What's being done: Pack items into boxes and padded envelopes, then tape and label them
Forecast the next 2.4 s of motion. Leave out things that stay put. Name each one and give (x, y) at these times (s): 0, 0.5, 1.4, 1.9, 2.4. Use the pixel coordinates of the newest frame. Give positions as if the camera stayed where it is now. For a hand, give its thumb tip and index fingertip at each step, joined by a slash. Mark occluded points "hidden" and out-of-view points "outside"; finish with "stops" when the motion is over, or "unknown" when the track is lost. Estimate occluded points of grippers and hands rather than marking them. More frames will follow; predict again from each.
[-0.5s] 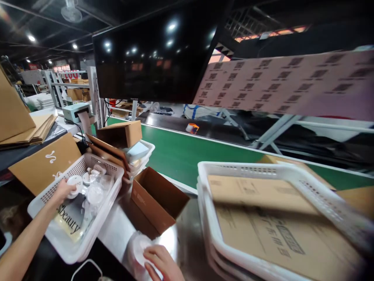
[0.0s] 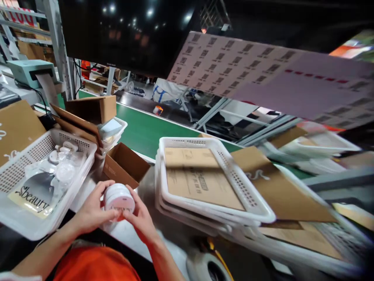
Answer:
round pink-white case in clear wrap: (120, 203) (124, 210) (111, 211) stops
small white round disc: (109, 195) (111, 204) hidden hidden hidden
left hand: (122, 211)/(117, 185) (110, 206)/(109, 201) (108, 200)/(110, 203) (101, 202)/(103, 206) (101, 204)/(104, 206)
right hand: (120, 209)/(122, 186) (127, 216)/(129, 202) (111, 210)/(112, 205) (116, 205)/(117, 211) (116, 205)/(118, 213)

